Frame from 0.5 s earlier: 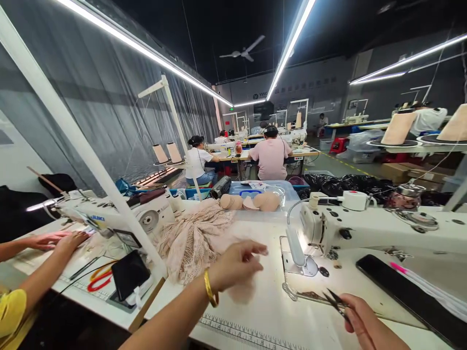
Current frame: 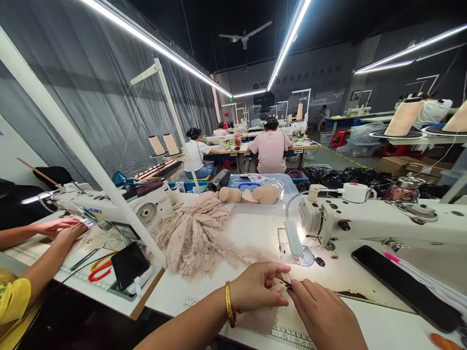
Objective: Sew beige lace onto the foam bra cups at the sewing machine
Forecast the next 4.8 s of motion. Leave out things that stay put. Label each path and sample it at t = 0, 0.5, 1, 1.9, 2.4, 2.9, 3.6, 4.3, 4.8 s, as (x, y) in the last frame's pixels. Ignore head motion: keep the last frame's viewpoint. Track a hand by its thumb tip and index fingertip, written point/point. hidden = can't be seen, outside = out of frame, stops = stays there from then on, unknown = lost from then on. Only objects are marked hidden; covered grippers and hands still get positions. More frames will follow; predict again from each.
metal scissors: (289, 287) (330, 293) (375, 301) stops
sheer beige lace piece: (261, 309) (267, 266) (277, 280) (261, 278) (268, 282) (284, 295) (282, 314) (259, 264) (265, 250)
beige foam bra cup: hidden hidden hidden hidden (248, 221) (269, 277) (273, 296) (265, 271) (273, 277)
beige foam bra cup: hidden hidden hidden (245, 195) (247, 211) (250, 219) stops
left hand: (293, 315)/(293, 272) (225, 229)/(228, 219) (268, 306)/(267, 305) (257, 204)/(255, 198) (247, 221)/(249, 223) (259, 299)/(268, 305) (270, 306)/(255, 297) (263, 291)/(256, 283) (254, 239)/(257, 231)
right hand: (295, 294)/(292, 295) (355, 309)/(351, 291) (301, 277)/(294, 269) (280, 262)/(282, 274) (279, 258)/(282, 267) (286, 251)/(285, 267) (291, 285)/(289, 291) (288, 278)/(280, 285) (300, 281)/(293, 290)

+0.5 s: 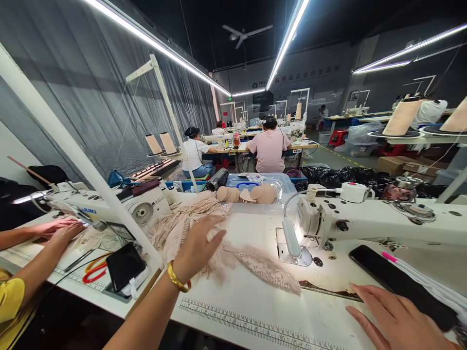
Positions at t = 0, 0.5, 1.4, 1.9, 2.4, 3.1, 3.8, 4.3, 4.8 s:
metal scissors: (327, 294) (372, 302) stops
sheer beige lace piece: (264, 267) (274, 281) (258, 278) (265, 283) (282, 296) (279, 316) (256, 265) (263, 251) (265, 246)
beige foam bra cup: hidden hidden hidden (246, 222) (266, 278) (270, 298) (262, 272) (270, 278) (293, 269)
beige foam bra cup: hidden hidden (243, 194) (245, 211) (248, 219) stops
left hand: (222, 230)/(226, 219) (265, 308)/(264, 307) (255, 204)/(253, 198) (244, 221)/(246, 223) (255, 301)/(265, 307) (267, 308)/(252, 298) (260, 292)/(253, 284) (252, 240)/(255, 231) (285, 275)/(278, 269)
right hand: (353, 310)/(348, 291) (298, 278)/(291, 269) (277, 263)/(280, 275) (277, 259)/(280, 268) (283, 251)/(283, 267) (289, 286)/(287, 292) (285, 279)/(278, 286) (297, 281)/(290, 291) (309, 273)/(292, 268)

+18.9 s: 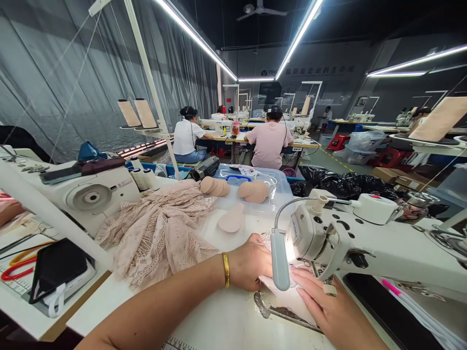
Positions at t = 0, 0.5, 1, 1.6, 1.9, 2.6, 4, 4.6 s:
sheer beige lace piece: (293, 290) (295, 289) (295, 293) (293, 291) (289, 292) (258, 244) (251, 241) (251, 241)
beige foam bra cup: (290, 292) (291, 291) (293, 295) (291, 291) (284, 282) (269, 253) (266, 243) (266, 243)
sheer beige lace piece: hidden hidden hidden hidden hidden hidden (201, 325) outside
right hand: (304, 289)/(290, 274) (309, 285)/(302, 275) (310, 286)/(304, 278) (310, 289)/(309, 283) (309, 293)/(301, 283) (300, 299)/(288, 298) (270, 333)/(262, 323) (209, 312)/(216, 304)

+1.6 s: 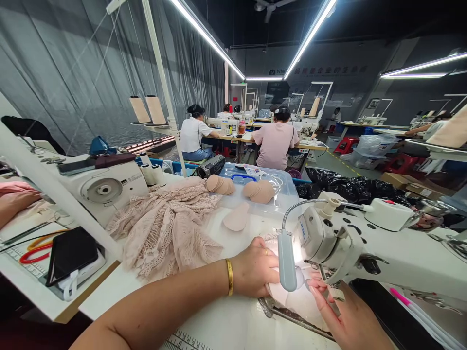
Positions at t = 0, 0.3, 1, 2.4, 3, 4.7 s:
sheer beige lace piece: (298, 292) (293, 292) (263, 243) (256, 240) stops
beige foam bra cup: (295, 292) (288, 282) (274, 253) (271, 242) stops
sheer beige lace piece: hidden hidden hidden (205, 318) outside hidden
right hand: (315, 291)/(314, 285) (314, 295)/(306, 284) (304, 300)/(292, 298) (274, 331)/(266, 321) (215, 306)/(222, 299) unknown

